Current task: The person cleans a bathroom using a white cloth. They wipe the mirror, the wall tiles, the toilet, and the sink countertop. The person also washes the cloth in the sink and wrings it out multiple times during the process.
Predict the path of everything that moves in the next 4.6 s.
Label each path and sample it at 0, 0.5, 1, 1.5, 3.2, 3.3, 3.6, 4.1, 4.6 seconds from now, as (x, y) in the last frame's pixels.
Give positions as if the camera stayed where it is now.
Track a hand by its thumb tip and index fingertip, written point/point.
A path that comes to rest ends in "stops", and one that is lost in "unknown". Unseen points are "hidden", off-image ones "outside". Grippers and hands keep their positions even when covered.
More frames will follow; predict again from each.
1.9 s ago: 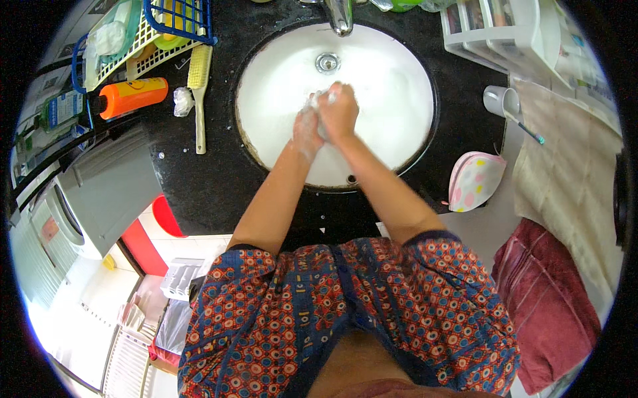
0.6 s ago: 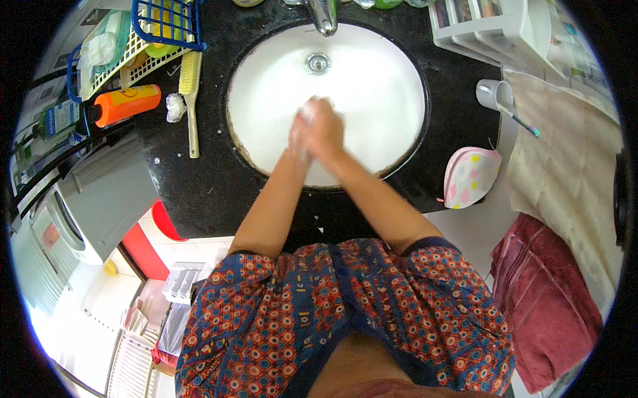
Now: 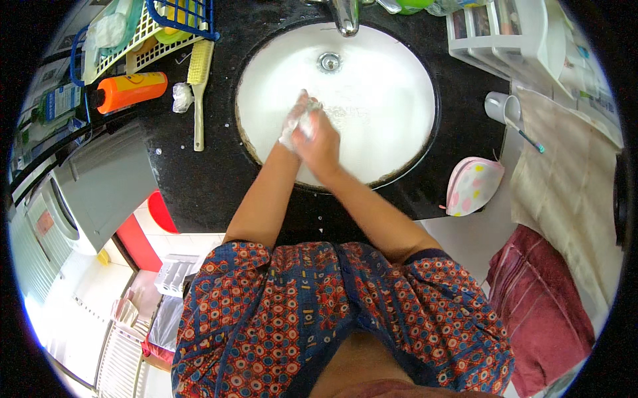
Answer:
white cloth: (301, 119) (328, 90) (336, 83) (336, 83) (336, 83) (336, 83) (306, 93) (343, 60) (350, 61)
chrome faucet lever handle: (387, 5) (391, 1) outside stops
left hand: (297, 98)/(317, 97) (309, 87)/(296, 78) (385, 57)/(384, 65) (325, 45)/(328, 43) (289, 136)/(271, 102) (290, 165)/(276, 124) (347, 224)/(350, 183) (316, 61)/(312, 60) (334, 49)/(343, 54)
right hand: (296, 125)/(308, 113) (419, 7)/(393, 18) (411, 32)/(403, 45) (323, 39)/(321, 46) (339, 60)/(338, 52) (338, 73)/(341, 56) (323, 107)/(319, 80) (344, 51)/(341, 47) (346, 47)/(357, 46)

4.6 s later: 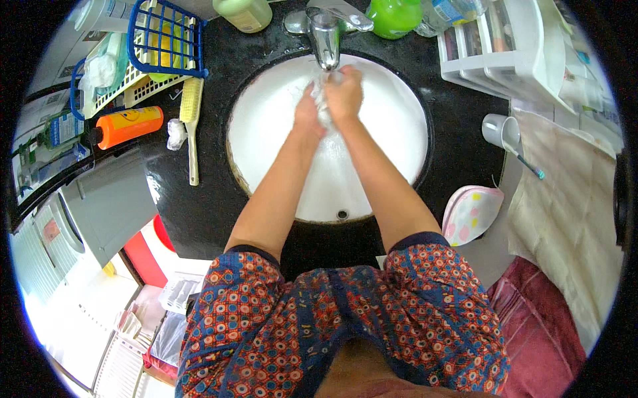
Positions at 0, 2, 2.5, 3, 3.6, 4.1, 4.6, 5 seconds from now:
white cloth: (321, 98) (310, 115) (309, 122) (279, 165) (282, 149) (293, 109) (286, 141) (290, 129)
left hand: (313, 81)/(324, 83) (274, 96)/(282, 99) (278, 124)/(273, 119) (291, 130)/(308, 135) (292, 125)/(310, 126) (282, 121)/(276, 118) (295, 117)/(315, 121) (295, 106)/(321, 109)
right hand: (323, 78)/(335, 75) (358, 98)/(355, 90) (326, 147)/(333, 123) (293, 164)/(303, 155) (283, 154)/(294, 149) (326, 133)/(322, 110) (296, 164)/(296, 144) (294, 148)/(301, 152)

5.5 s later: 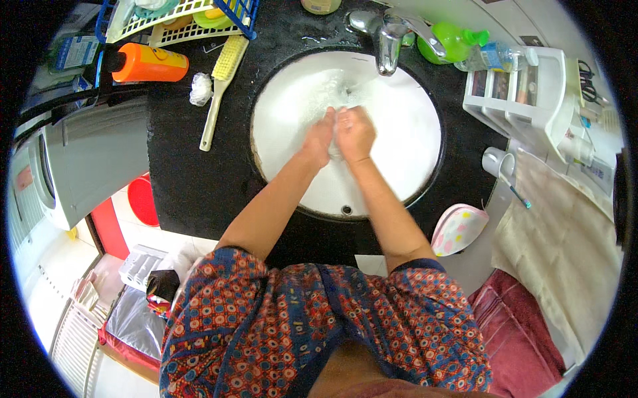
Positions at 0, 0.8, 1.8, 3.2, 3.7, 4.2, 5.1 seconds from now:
white cloth: (336, 134) (314, 127) (346, 101) (334, 129) (333, 101) (334, 125) (348, 101)
left hand: (327, 109)/(330, 117) (307, 92)/(334, 99) (303, 98)/(298, 99) (319, 103)/(329, 110) (306, 107)/(299, 104) (325, 99)/(334, 109) (321, 118)/(320, 91)
right hand: (339, 114)/(344, 122) (301, 151)/(308, 140) (374, 103)/(387, 93) (339, 116)/(344, 116) (353, 120)/(349, 106) (331, 105)/(338, 109) (380, 110)/(396, 91)

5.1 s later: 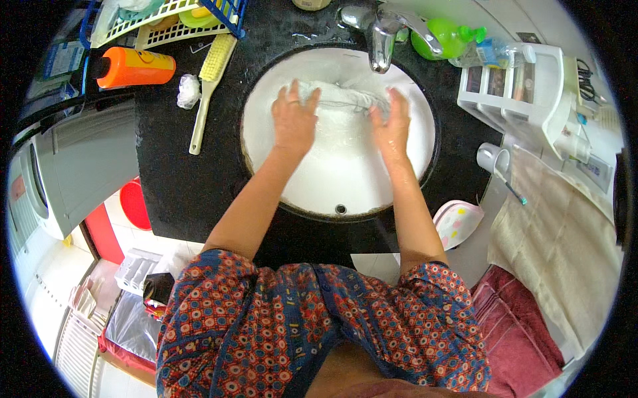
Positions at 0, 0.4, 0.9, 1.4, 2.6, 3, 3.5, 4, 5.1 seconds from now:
white cloth: (341, 99) (346, 102) (352, 143) (332, 149) (384, 169) stops
chrome faucet lever handle: (418, 27) (413, 24) (418, 41) stops
left hand: (314, 117)/(312, 89) (328, 115)/(330, 90) (344, 139)/(352, 120) (334, 117)/(346, 122) (318, 134)/(317, 113) (326, 110)/(330, 90) (310, 137)/(304, 107) (305, 154)/(289, 124) (341, 125)/(341, 105)
right hand: (374, 108)/(390, 89) (410, 58)/(421, 33) (378, 121)/(338, 117) (331, 157)/(320, 155) (391, 181)/(400, 170) stops

